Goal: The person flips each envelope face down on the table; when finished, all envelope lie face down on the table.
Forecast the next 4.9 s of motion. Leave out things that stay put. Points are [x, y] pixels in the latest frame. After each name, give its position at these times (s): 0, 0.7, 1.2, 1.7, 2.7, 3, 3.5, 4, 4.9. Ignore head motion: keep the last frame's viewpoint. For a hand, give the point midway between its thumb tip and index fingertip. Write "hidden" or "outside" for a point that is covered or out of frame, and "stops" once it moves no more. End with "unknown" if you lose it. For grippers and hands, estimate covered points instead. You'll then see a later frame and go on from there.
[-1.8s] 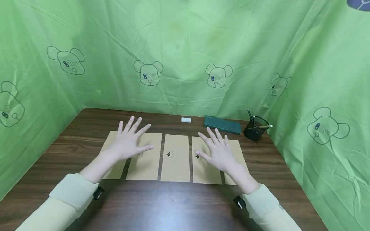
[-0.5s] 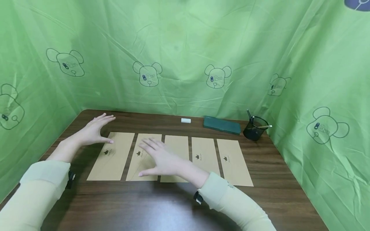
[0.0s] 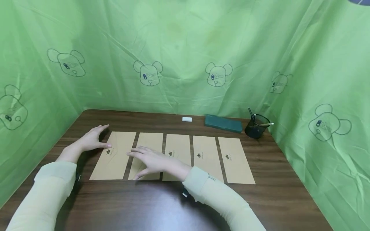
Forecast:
left hand: [107, 136] [108, 138] [108, 139] [109, 141] [109, 139] [106, 139] [107, 132] [108, 132] [108, 123]

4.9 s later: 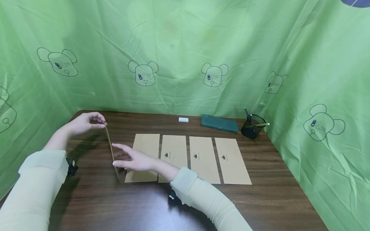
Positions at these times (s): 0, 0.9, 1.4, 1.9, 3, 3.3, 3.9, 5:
left hand: [102, 125] [115, 127] [108, 141] [107, 142] [129, 139] [131, 141] [133, 140] [133, 131]
right hand: [110, 155] [119, 167] [121, 168] [118, 173] [140, 171] [147, 173] unknown

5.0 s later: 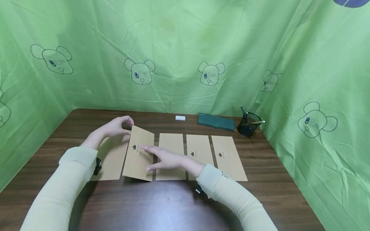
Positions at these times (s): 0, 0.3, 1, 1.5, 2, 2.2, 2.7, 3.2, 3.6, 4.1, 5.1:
brown paper envelope: [139, 153] [141, 154] [144, 149] [144, 147] [147, 145] [145, 146] [143, 151] [141, 153] stops
left hand: [130, 129] [133, 127] [138, 121] [141, 119] [132, 126] [133, 129] [135, 132] [136, 136] [137, 137] [138, 135] [159, 139]
right hand: [141, 159] [140, 150] [140, 148] [146, 148] [149, 146] [148, 148] [149, 157] [148, 161] [150, 161] [152, 161] [175, 165]

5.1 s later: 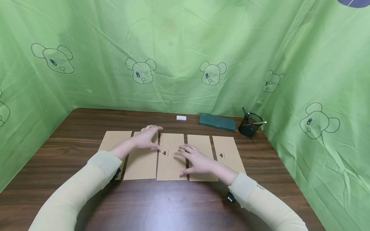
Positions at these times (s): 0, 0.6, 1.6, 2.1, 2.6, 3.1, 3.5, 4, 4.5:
brown paper envelope: [172, 157] [171, 156] [172, 156] [173, 155] [176, 154] [180, 150] [180, 146] stops
left hand: [160, 138] [163, 141] [161, 138] [162, 133] [165, 130] [169, 124] [172, 120] [173, 116] [162, 125]
right hand: [176, 166] [180, 170] [179, 170] [177, 166] [174, 152] [174, 143] [177, 143] [182, 142] [183, 142]

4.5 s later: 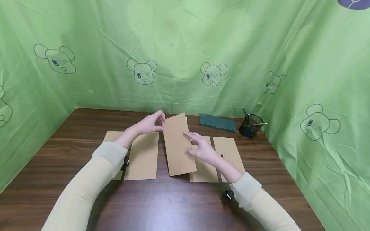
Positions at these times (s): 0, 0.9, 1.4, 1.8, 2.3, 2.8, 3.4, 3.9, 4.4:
brown paper envelope: [179, 145] [175, 152] [173, 155] stops
left hand: [163, 125] [164, 138] [164, 141] [165, 141] [168, 139] [183, 138] [194, 141] [194, 143] [192, 144]
right hand: [184, 142] [182, 155] [181, 158] [182, 158] [185, 155] [198, 156] [209, 164] stops

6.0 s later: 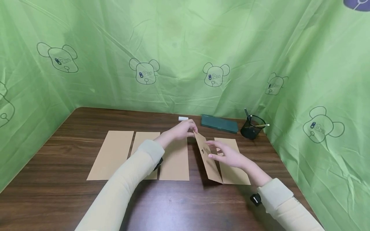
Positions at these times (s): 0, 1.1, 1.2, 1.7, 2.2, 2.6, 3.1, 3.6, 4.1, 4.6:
brown paper envelope: [208, 158] [214, 148] [214, 148] [211, 148] [208, 154] [207, 157] stops
left hand: [195, 135] [204, 122] [205, 121] [202, 129] [196, 141] [196, 144] [196, 145] [195, 145] [202, 147] [214, 156]
right hand: [207, 150] [211, 141] [213, 140] [214, 140] [212, 146] [210, 151] [211, 157] [209, 159] [218, 152] [228, 147]

